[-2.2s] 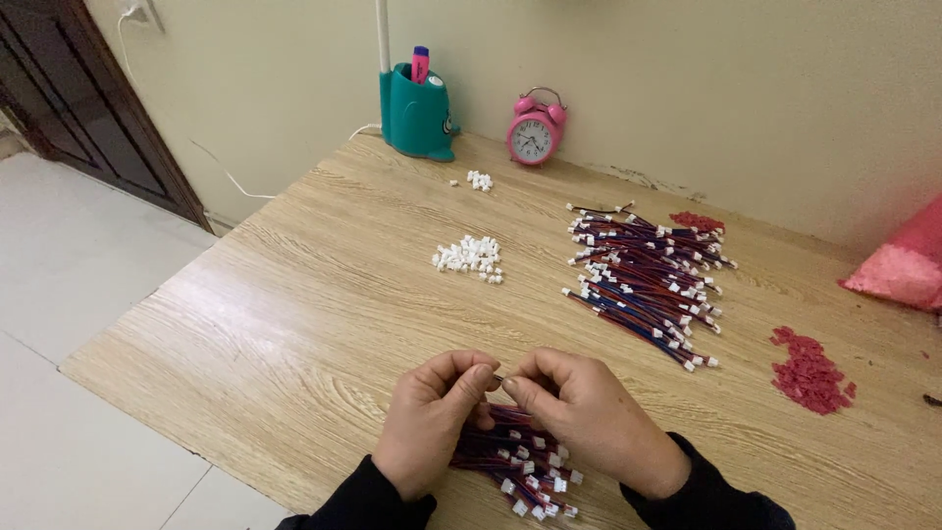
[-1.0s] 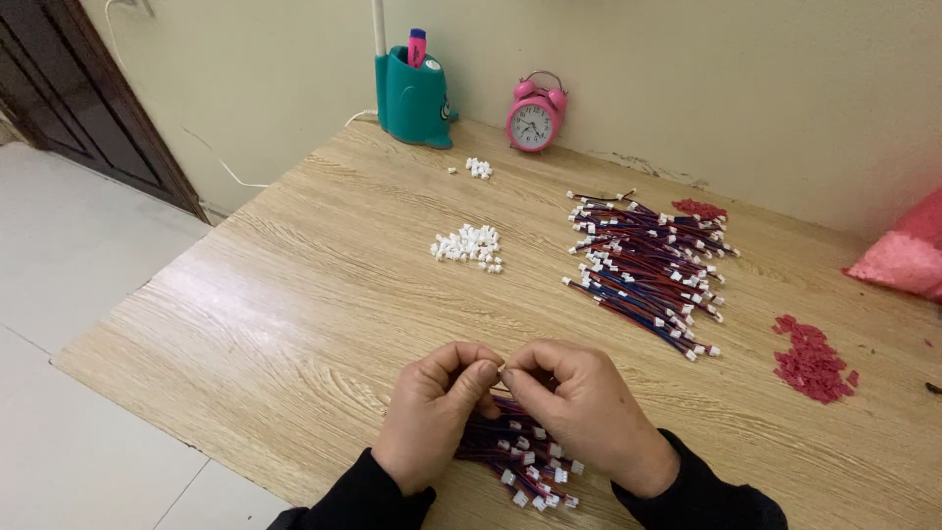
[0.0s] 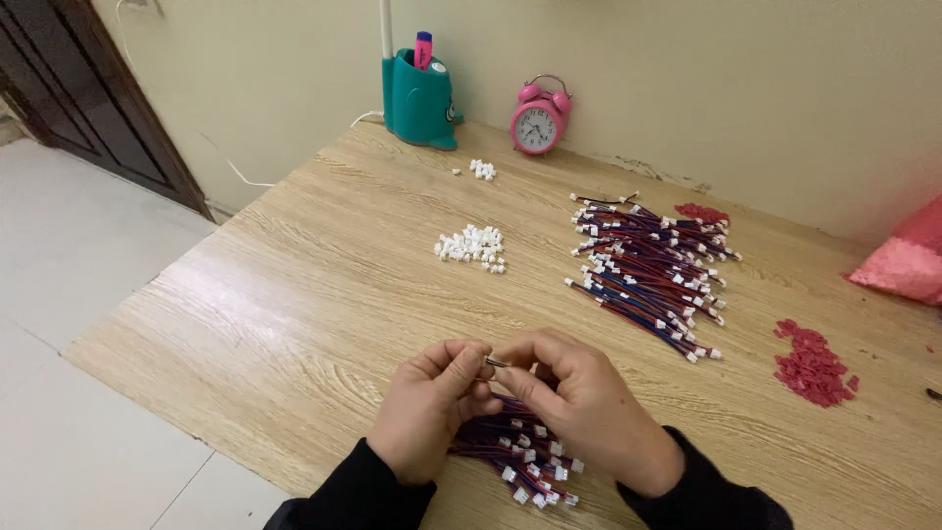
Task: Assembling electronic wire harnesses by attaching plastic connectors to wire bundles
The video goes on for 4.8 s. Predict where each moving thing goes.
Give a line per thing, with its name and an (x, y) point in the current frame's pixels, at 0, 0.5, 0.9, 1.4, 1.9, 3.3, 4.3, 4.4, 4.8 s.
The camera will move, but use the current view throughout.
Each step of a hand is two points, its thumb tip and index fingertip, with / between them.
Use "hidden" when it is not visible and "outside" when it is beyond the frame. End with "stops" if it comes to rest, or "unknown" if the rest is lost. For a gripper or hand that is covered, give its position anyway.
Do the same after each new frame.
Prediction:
red and blue wire pair: (500, 364) (496, 358) (497, 363) (496, 363) (497, 363) (579, 283) (596, 302) (599, 305) (609, 317)
small white plastic connector: (487, 361) (484, 357) (482, 362) (482, 364) (483, 363) hidden hidden hidden (560, 298)
left hand: (478, 351)/(483, 357) (473, 350)/(479, 355) (475, 357)/(479, 343) (475, 356)/(479, 342) (475, 359)/(478, 342) (429, 318)/(429, 300) (428, 322)/(427, 301) (440, 324)/(439, 292) (486, 339)/(495, 327)
right hand: (498, 373)/(485, 365) (503, 380)/(497, 369) (510, 368)/(514, 374) (505, 365)/(514, 373) (506, 365)/(514, 375) (560, 283)/(556, 279) (479, 271)/(489, 271) (468, 298)/(477, 294) (496, 357)/(491, 335)

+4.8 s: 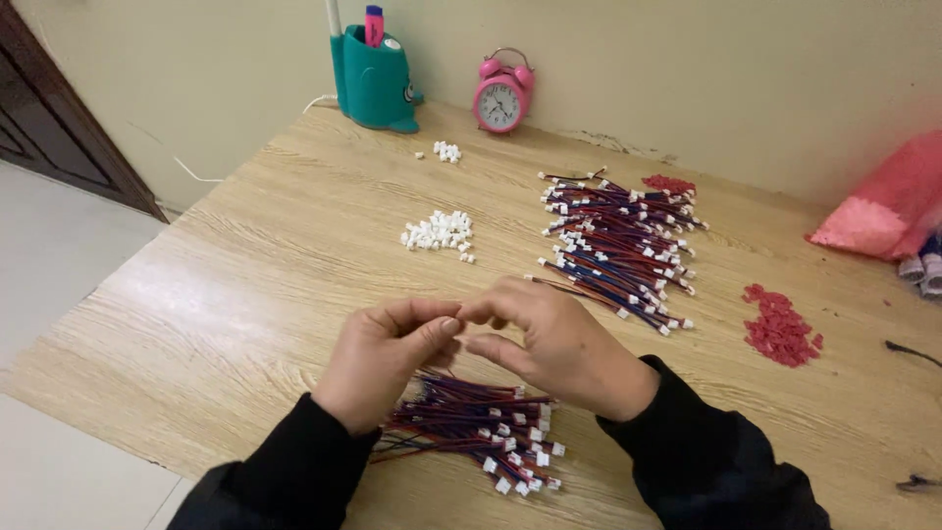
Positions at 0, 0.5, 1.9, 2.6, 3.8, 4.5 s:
red and blue wire pair: hidden (507, 397) (521, 350) (504, 347) (479, 357) (488, 348)
small white plastic connector: hidden hidden (426, 317) (426, 317) (426, 317) (446, 316)
left hand: (456, 327)/(465, 313) (429, 318)/(427, 315) (460, 362)/(453, 387) (454, 337)/(466, 348) (409, 309)/(408, 298) (445, 327)/(450, 310)
right hand: (466, 345)/(459, 323) (547, 407)/(540, 393) (584, 335)/(574, 316) (511, 346)/(535, 368) (489, 361)/(497, 377) (495, 352)/(503, 369)

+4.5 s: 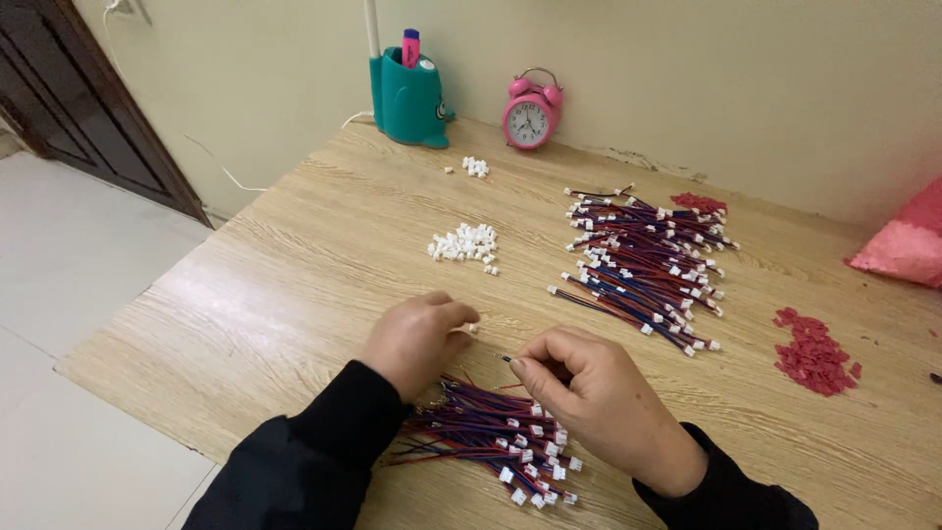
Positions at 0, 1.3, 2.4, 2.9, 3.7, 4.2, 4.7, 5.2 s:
small white plastic connector: (469, 327) (449, 330) (499, 357) (500, 359) (505, 362) stops
left hand: (468, 337)/(474, 321) (444, 323)/(453, 319) (487, 358)/(498, 345) (487, 360)/(497, 344) (493, 364)/(500, 348) (490, 361)/(500, 351) (499, 368)/(502, 356) (490, 364)/(498, 353)
right hand: (516, 364)/(523, 381) (515, 370)/(518, 384) (521, 368)/(529, 389) (522, 368)/(533, 387) (531, 372)/(540, 387) stops

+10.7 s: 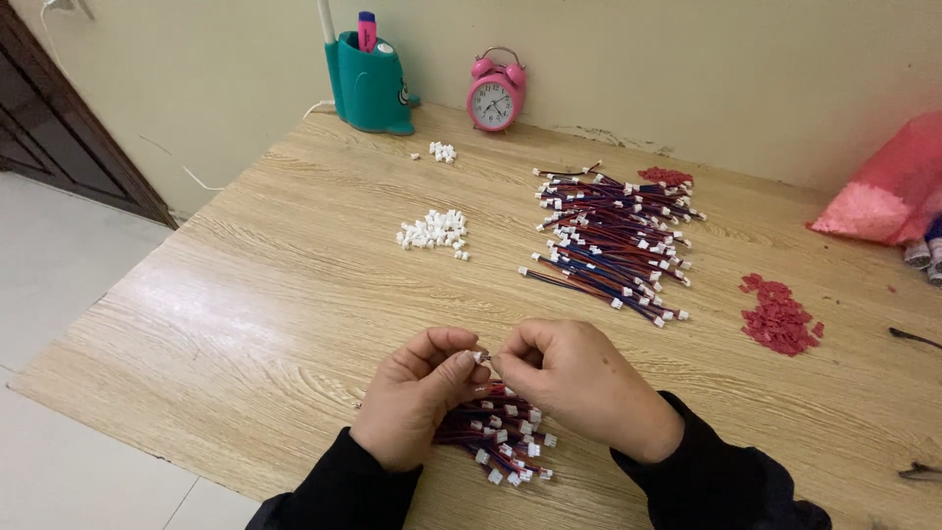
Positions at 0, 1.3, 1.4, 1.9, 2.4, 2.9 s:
left hand: (469, 360)/(470, 343) (475, 361)/(475, 344) (474, 359)/(476, 344) (466, 354)/(476, 344) (460, 348)/(466, 341) (452, 340)/(452, 334)

